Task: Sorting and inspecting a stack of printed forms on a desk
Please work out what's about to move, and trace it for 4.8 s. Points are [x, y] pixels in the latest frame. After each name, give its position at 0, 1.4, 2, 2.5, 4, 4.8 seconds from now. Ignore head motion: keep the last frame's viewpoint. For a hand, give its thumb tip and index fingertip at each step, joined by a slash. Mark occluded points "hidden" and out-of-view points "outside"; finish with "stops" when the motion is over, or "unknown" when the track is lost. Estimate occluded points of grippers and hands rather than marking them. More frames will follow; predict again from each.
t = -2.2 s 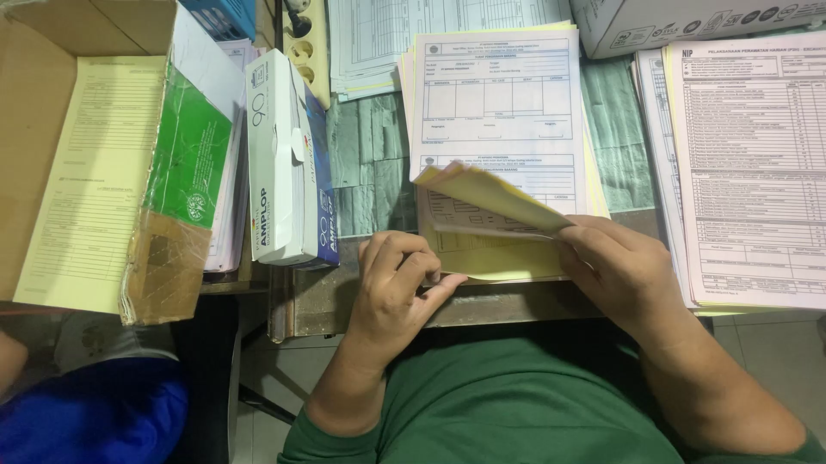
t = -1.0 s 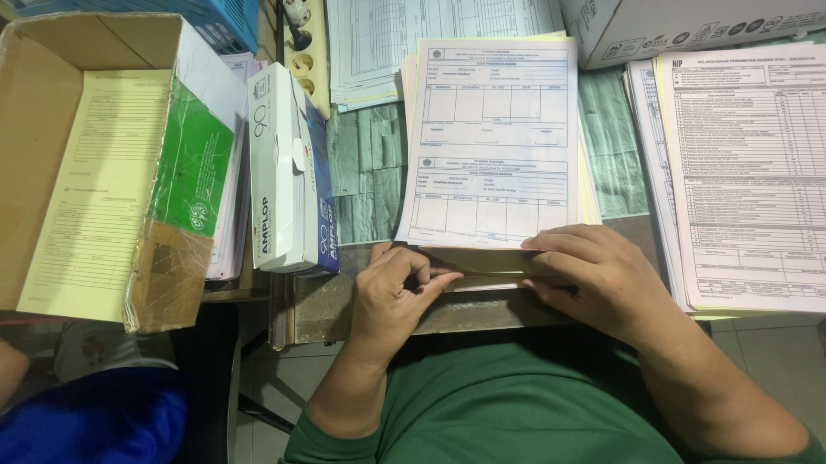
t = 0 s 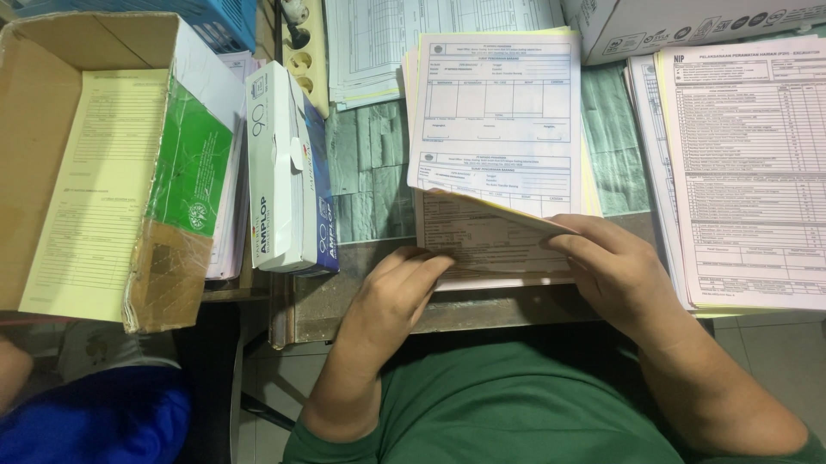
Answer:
left hand: [432, 280]/[449, 263] [440, 274]/[450, 260] [446, 268]/[439, 260] [442, 267]/[450, 249] [446, 279]/[456, 271] [451, 293]/[450, 277]
right hand: [568, 243]/[552, 244] [564, 242]/[553, 250] [545, 252]/[543, 252] [566, 240]/[549, 245] [556, 233]/[556, 233] [568, 231]/[565, 225]

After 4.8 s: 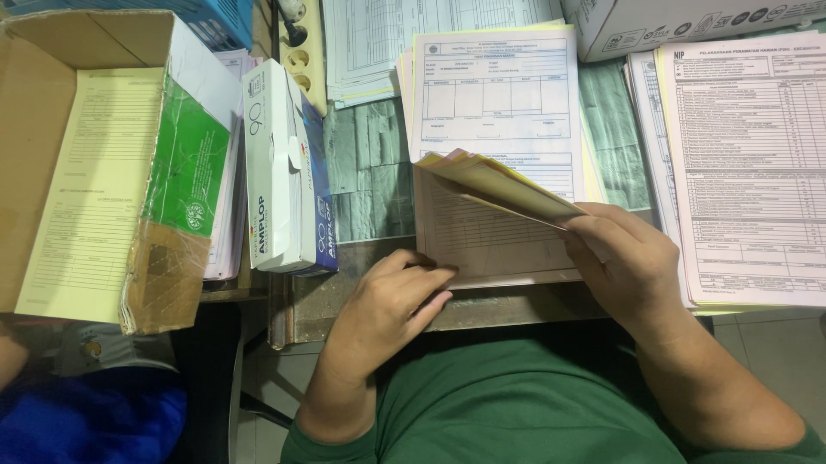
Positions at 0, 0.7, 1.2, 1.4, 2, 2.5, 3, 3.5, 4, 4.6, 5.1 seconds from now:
left hand: [451, 292]/[450, 276] [446, 278]/[450, 269] [437, 269]/[439, 257] [434, 264]/[433, 255] [454, 297]/[458, 281] [450, 285]/[464, 269] [442, 291]/[454, 270] [437, 276]/[446, 269] [432, 272]/[435, 272] [444, 280]/[422, 259] [428, 261]/[425, 255]
right hand: [569, 229]/[565, 223] [558, 249]/[547, 256] [537, 261]/[539, 256] [536, 262]/[539, 257] [562, 239]/[555, 254] [564, 235]/[555, 249] [565, 237]/[558, 250] [557, 246]/[550, 258] [543, 265]/[542, 264] [552, 250]/[555, 250] [545, 254]/[554, 246]

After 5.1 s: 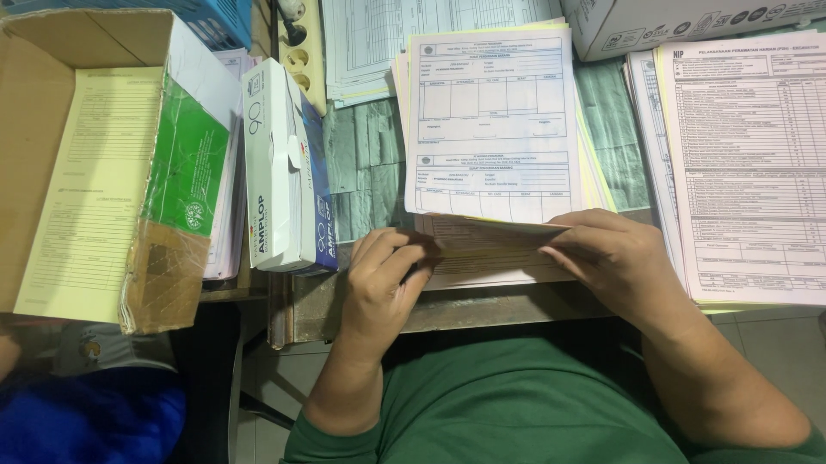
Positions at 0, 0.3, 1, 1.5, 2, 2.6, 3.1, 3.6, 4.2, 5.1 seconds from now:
stack of pink and yellow forms with blue-printed top sheet: [492, 148] [493, 148] [488, 150] [482, 208] [489, 209] [564, 137] [558, 120] [636, 74] [531, 119] [506, 155]
left hand: [428, 260]/[425, 253] [432, 260]/[428, 258] [440, 245]/[429, 240] [391, 222]/[448, 206] [432, 266]/[443, 221] [434, 164]/[387, 114] [436, 164]/[409, 121] [411, 231]/[405, 179] [363, 238]/[317, 191] [366, 208]/[346, 183]
right hand: [545, 252]/[554, 245] [547, 249]/[549, 244] [566, 246]/[562, 260] [573, 321]/[553, 308] [624, 236]/[631, 159] [677, 119]/[760, 36] [652, 134]/[737, 68] [727, 111]/[781, 43] [720, 175]/[778, 152] [657, 198]/[666, 163]

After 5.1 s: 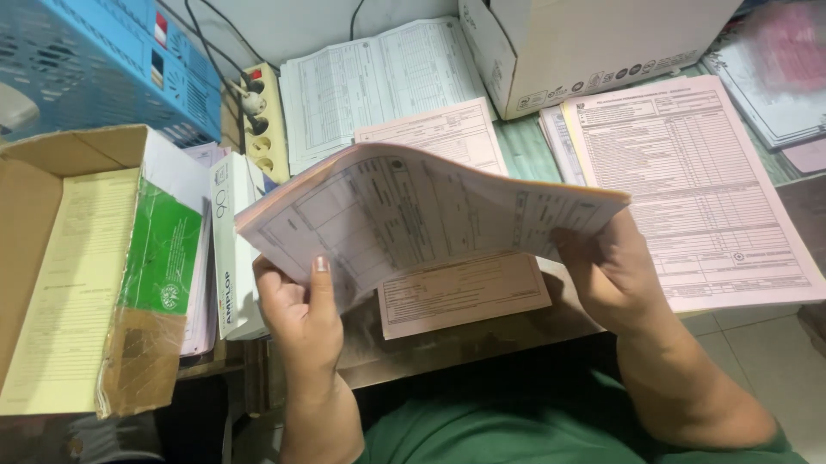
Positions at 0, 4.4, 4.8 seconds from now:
stack of pink and yellow forms with blue-printed top sheet: [432, 213] [476, 258] [472, 244]
left hand: [322, 271]/[302, 252] [321, 296]/[336, 288] [321, 283]/[327, 278]

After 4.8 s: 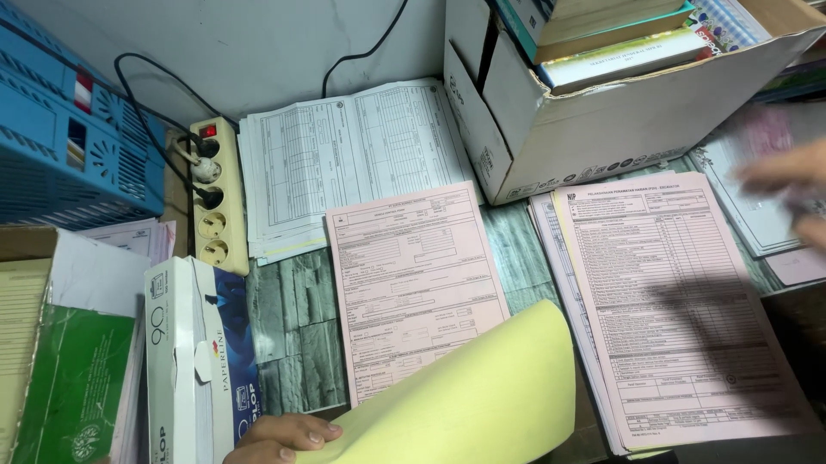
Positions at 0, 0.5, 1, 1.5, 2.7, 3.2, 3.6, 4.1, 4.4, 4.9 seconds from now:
stack of pink and yellow forms with blue-printed top sheet: [465, 400] [430, 431] [449, 428] [446, 375] [454, 354] [440, 368] [450, 371] [438, 415] [438, 355] [472, 360]
left hand: outside/[291, 457] outside/[275, 450] outside/[257, 449] outside [303, 455]/[285, 419] [299, 453]/[278, 428] [297, 463]/[281, 439] outside/[261, 413] outside/[267, 424] outside/[350, 440]
right hand: [782, 224]/[726, 171] [568, 461]/[567, 397] outside/[610, 425] [591, 403]/[623, 376] [555, 405]/[554, 374] [547, 401]/[539, 388] [582, 422]/[597, 401] [602, 455]/[612, 330] [575, 444]/[571, 378] [506, 457]/[545, 356]

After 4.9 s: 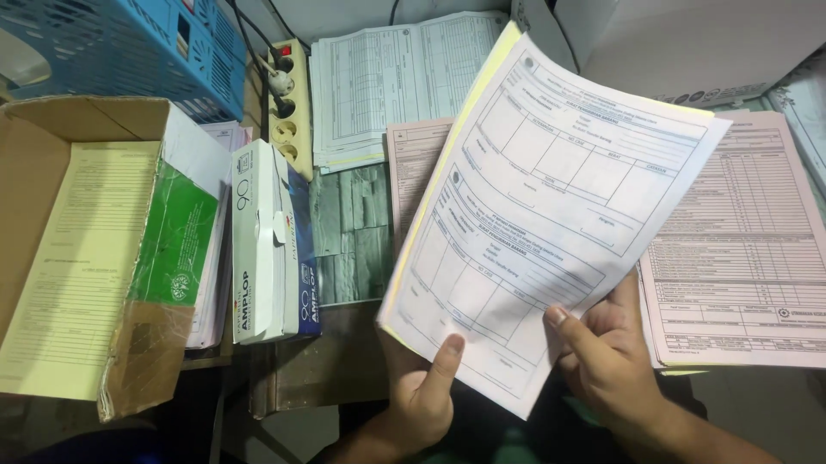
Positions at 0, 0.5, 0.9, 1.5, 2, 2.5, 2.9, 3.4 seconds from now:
stack of pink and yellow forms with blue-printed top sheet: [532, 222] [542, 251] [507, 228] [512, 212] [505, 227] [724, 242] [733, 224] [741, 222]
left hand: [455, 340]/[411, 285] [435, 328]/[403, 257] [408, 290]/[389, 271] [404, 266]/[399, 247] [411, 280]/[412, 250] [446, 321]/[455, 282] [440, 309]/[450, 280] [439, 310]/[448, 283]
right hand: [555, 311]/[601, 229] [619, 335]/[625, 244] [589, 259]/[625, 215] [586, 244]/[598, 225] [590, 287]/[587, 240] [792, 292]/[786, 246] [825, 252]/[818, 208] [822, 245]/[813, 209]

